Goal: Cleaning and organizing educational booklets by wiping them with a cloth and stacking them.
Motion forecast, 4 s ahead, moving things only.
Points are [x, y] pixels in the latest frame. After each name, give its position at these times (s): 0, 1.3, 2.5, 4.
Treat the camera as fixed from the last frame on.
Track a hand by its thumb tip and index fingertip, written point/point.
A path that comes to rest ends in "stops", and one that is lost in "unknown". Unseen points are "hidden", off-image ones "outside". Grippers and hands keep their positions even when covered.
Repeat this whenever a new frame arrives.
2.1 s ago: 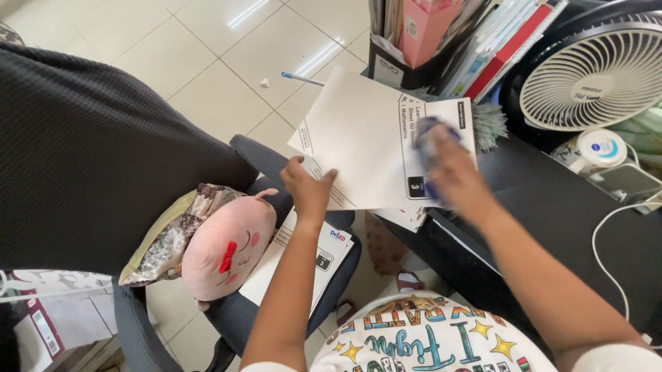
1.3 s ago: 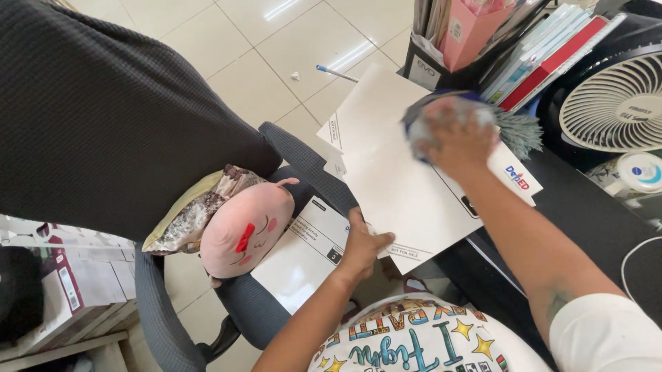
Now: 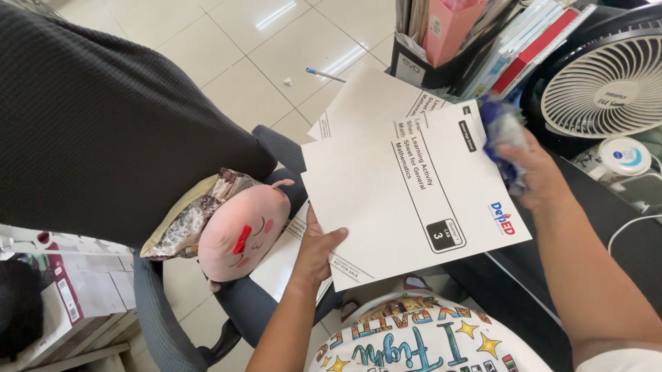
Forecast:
blue and grey cloth: [504, 139] [489, 119] [444, 158] [444, 158]
thin bunch of white DepEd booklets: [414, 196] [364, 168] [400, 107] [325, 259]
stack of white DepEd booklets: [284, 263] [284, 263] [284, 263] [313, 262]
left hand: [349, 230]/[329, 191] [321, 216]/[304, 194] [351, 125]/[322, 100] [306, 253]/[291, 231]
right hand: [504, 149]/[500, 124] [517, 128]/[472, 112] [441, 118]/[448, 92] [350, 273]/[349, 275]

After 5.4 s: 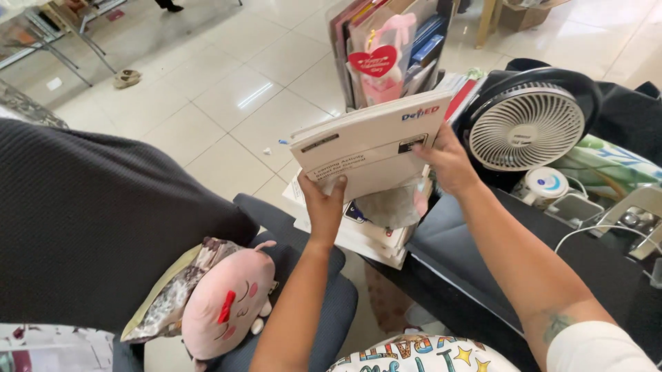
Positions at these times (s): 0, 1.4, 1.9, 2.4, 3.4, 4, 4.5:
thin bunch of white DepEd booklets: [372, 147] [371, 146] [372, 141] [371, 146] [316, 184] [247, 339] outside
stack of white DepEd booklets: [372, 147] [371, 146] [371, 141] [371, 145] [310, 188] [242, 344] outside
left hand: [341, 177]/[316, 164] [310, 105]/[317, 106] [316, 141]/[314, 125] [337, 181]/[329, 171] [293, 245]/[284, 228] outside outside
right hand: [420, 142]/[424, 118] [397, 125]/[407, 86] [400, 162]/[413, 128] [401, 177]/[410, 154] [355, 217]/[357, 185] [298, 330]/[289, 295] outside

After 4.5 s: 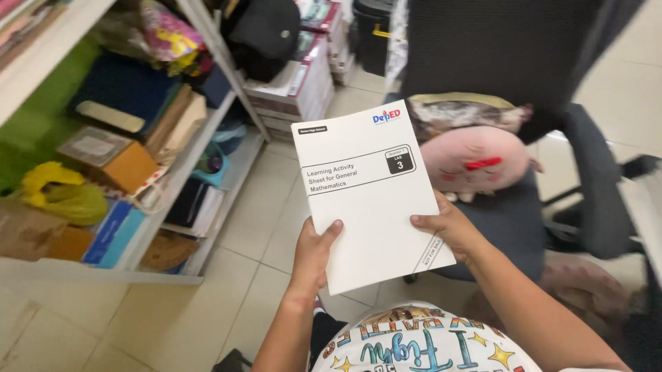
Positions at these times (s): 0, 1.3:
thin bunch of white DepEd booklets: [370, 194] [308, 105]
stack of white DepEd booklets: [370, 194] [308, 105]
left hand: [341, 221]/[337, 214] [271, 113]/[276, 110]
right hand: [411, 218]/[414, 194] [333, 133]/[349, 120]

